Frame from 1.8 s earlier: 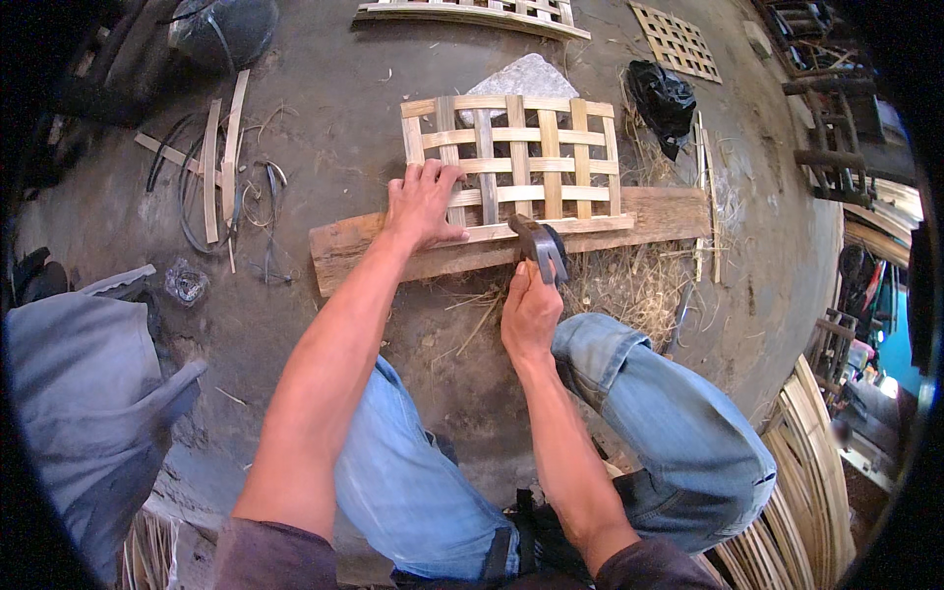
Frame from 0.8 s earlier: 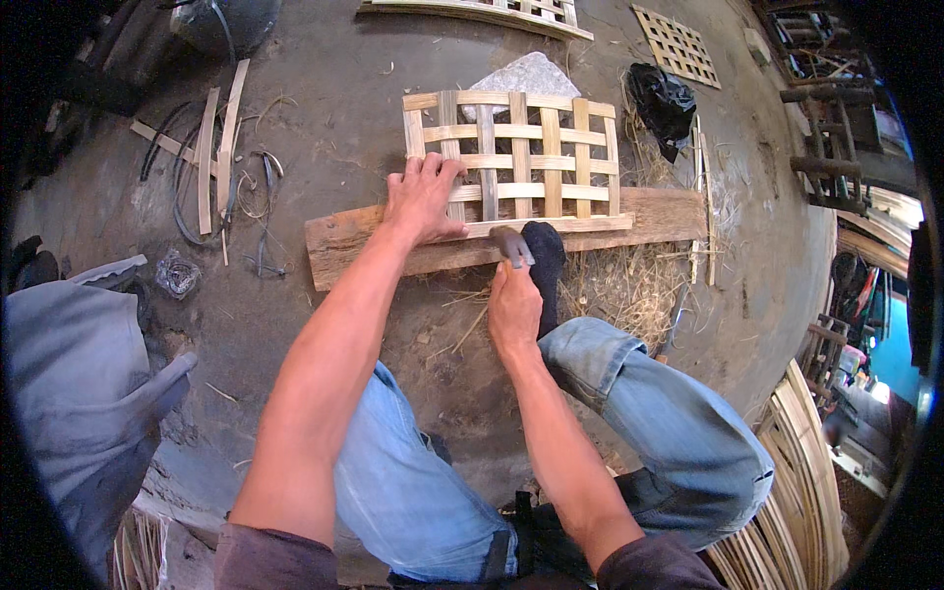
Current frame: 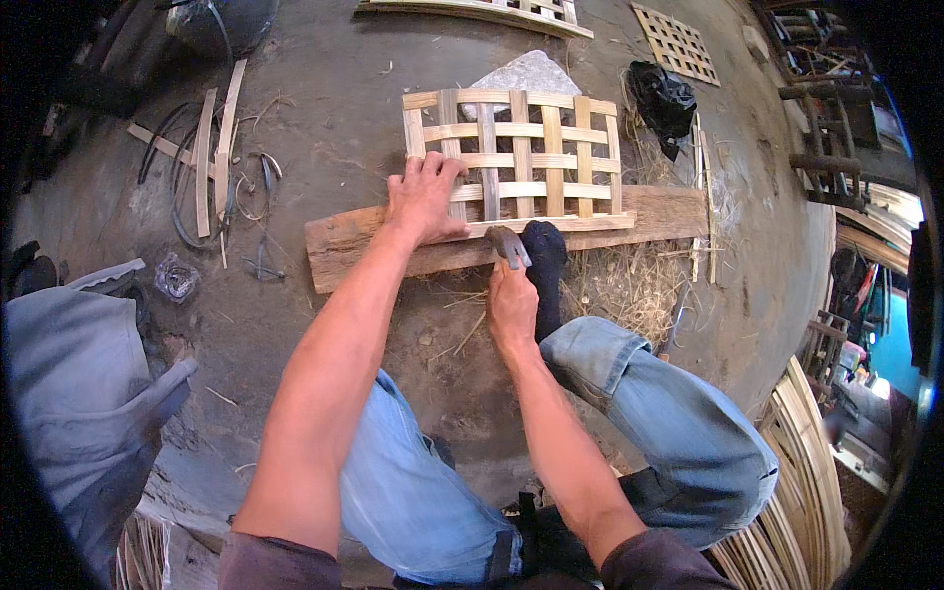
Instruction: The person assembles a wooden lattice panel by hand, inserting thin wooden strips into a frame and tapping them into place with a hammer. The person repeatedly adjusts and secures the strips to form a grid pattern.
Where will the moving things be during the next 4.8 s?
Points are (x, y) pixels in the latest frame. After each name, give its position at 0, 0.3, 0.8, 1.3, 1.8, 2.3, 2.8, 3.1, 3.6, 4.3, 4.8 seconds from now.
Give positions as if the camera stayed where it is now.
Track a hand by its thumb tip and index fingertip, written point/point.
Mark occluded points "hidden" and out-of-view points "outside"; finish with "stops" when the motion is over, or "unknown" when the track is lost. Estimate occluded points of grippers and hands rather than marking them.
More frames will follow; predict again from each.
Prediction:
claw hammer with orange and teal handle: (510, 257) (515, 245) (518, 250) (672, 221) (606, 334) stops
left hand: (455, 232)/(455, 172) (455, 233)/(453, 173) (453, 232)/(452, 172) (445, 216)/(445, 159) (346, 180)/(342, 150) (368, 185)/(354, 170) (383, 187)/(381, 181) (384, 185)/(376, 172) (568, 238)/(570, 216) (569, 235)/(569, 219) (560, 298)/(572, 279)
right hand: (498, 263)/(502, 261) (503, 255)/(506, 255) (497, 254)/(505, 257) (661, 224)/(665, 229) (603, 294)/(612, 277) (605, 232)/(605, 208) (605, 230)/(609, 208) (607, 229)/(610, 210) (611, 232)/(612, 208) stops

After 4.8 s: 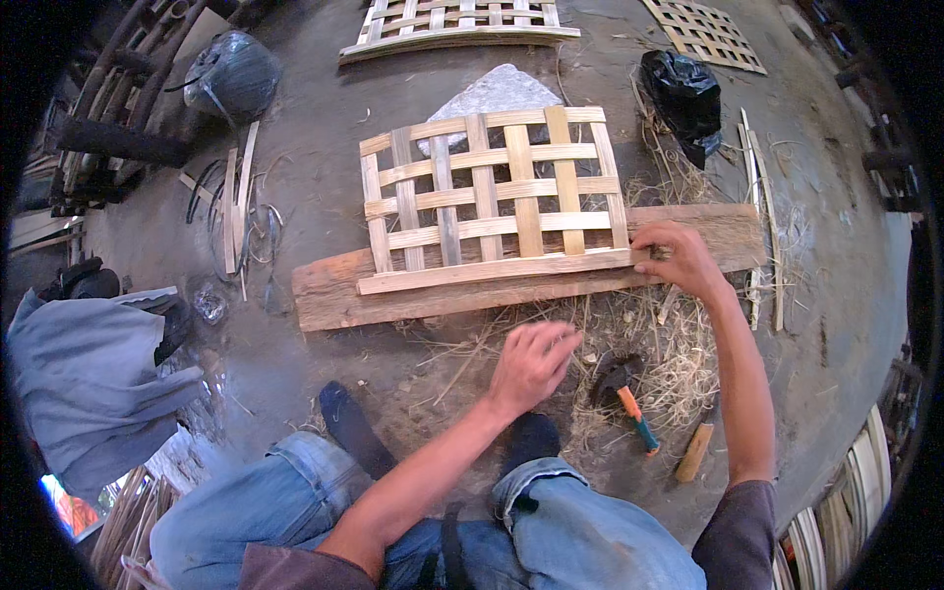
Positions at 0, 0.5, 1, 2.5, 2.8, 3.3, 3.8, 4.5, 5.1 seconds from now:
left hand: (563, 356)/(575, 333) (561, 280)/(558, 255) (562, 278)/(553, 259) (559, 278)/(553, 257) (558, 278)/(553, 253) (556, 426)/(573, 411) (556, 434)/(565, 425) (549, 436)/(560, 428) (545, 434)/(556, 426)
right hand: (640, 270)/(638, 245) (641, 268)/(635, 245) (636, 270)/(633, 250) (621, 270)/(629, 242) (624, 269)/(630, 248) (629, 269)/(636, 247) (632, 266)/(638, 246) (787, 302)/(790, 303) (746, 315)/(752, 321)

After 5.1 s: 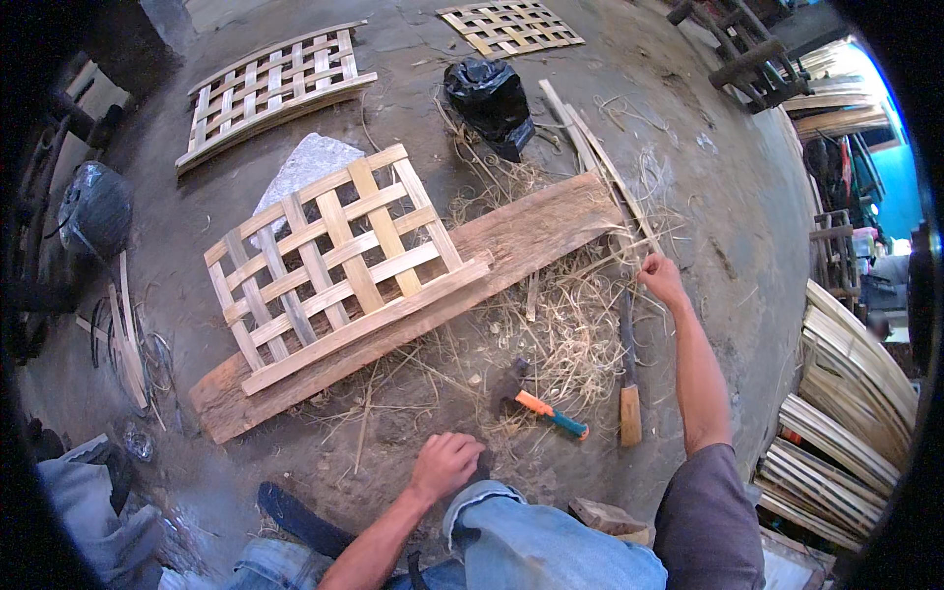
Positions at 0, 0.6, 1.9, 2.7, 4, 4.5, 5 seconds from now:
long thin bamboo strip: (608, 165) (600, 176) (793, 230) (441, 347) (458, 430) (640, 296) (612, 153)
left hand: (472, 461)/(479, 449) (475, 457)/(479, 445) (472, 460)/(475, 448) (337, 351)/(359, 327) (427, 372)/(416, 365) (390, 362)/(391, 349) (259, 333)/(262, 324)
right hand: (631, 271)/(639, 274) (650, 252)/(656, 243) (765, 233)/(762, 224) (530, 442)/(530, 434) (547, 490)/(550, 495) (624, 386)/(628, 380) (678, 278)/(687, 267)

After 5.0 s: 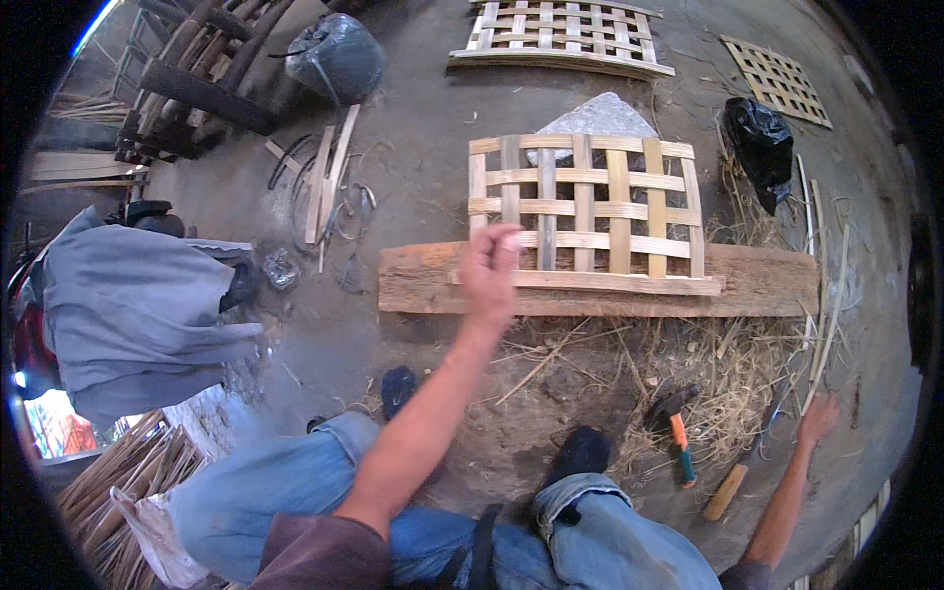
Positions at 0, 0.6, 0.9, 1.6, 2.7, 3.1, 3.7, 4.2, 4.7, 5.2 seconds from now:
left hand: (508, 237)/(511, 231) (415, 225)/(411, 217) (418, 230)/(414, 223) (415, 231)/(412, 224) (418, 229)/(415, 222) (416, 230)/(412, 223) (422, 234)/(416, 225) (604, 298)/(607, 272) (603, 296)/(607, 272) (595, 373)/(610, 354)
right hand: (820, 396)/(831, 391) (760, 152)/(756, 145) (761, 159)/(765, 154) (757, 155)/(759, 154) (752, 160)/(756, 162) (756, 152)/(764, 152) (751, 258)/(747, 247) (628, 285)/(629, 273) (627, 278)/(631, 270) (614, 455)/(612, 455)

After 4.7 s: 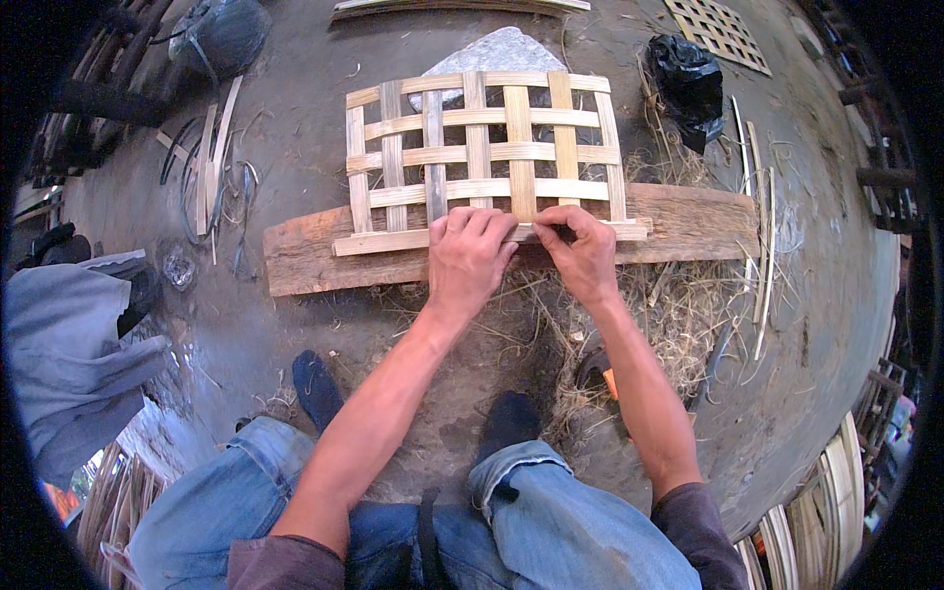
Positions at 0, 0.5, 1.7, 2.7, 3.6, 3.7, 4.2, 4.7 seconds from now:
claw hammer with orange and teal handle: (608, 381) (608, 381) (608, 381) (608, 381) (608, 381) (608, 381) (611, 378) (670, 404)
left hand: (510, 248)/(512, 222) (511, 334)/(524, 312) (506, 255)/(511, 218) (498, 247)/(506, 213) (496, 246)/(503, 225) (489, 249)/(493, 230) outside outside
right hand: (536, 227)/(541, 217) (533, 447)/(531, 448) (634, 245)/(637, 208) (629, 246)/(630, 214) (627, 253)/(634, 235) (621, 287)/(633, 274) (604, 386)/(617, 369) (657, 406)/(652, 401)

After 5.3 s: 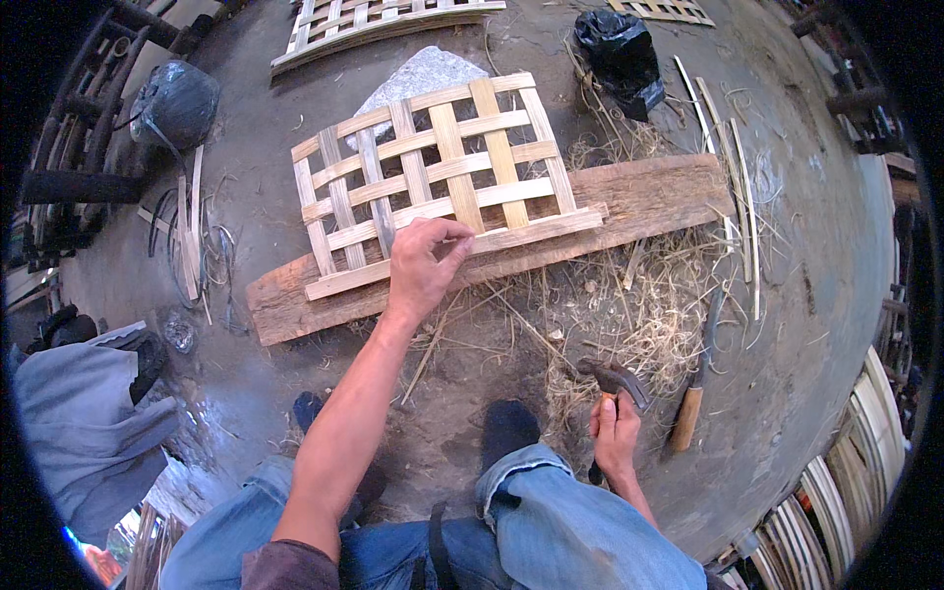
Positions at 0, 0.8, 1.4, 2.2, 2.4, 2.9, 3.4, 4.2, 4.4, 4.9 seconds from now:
claw hammer with orange and teal handle: (614, 394) (602, 396) (523, 261) (562, 287) (587, 317) (540, 262) (526, 261) (527, 259) (540, 255) (567, 263)
left hand: (469, 242)/(464, 234) (469, 247)/(468, 243) (473, 247)/(465, 223) (470, 250)/(461, 216) (466, 257)/(456, 234) stops
right hand: (608, 397)/(597, 410) (590, 407)/(588, 403) (519, 274)/(522, 255) (546, 307)/(547, 288) (567, 331)/(566, 316) (535, 290)/(536, 269) (527, 277)/(528, 259) (531, 279)/(537, 273) (536, 274)/(542, 279) (527, 278)/(527, 273)

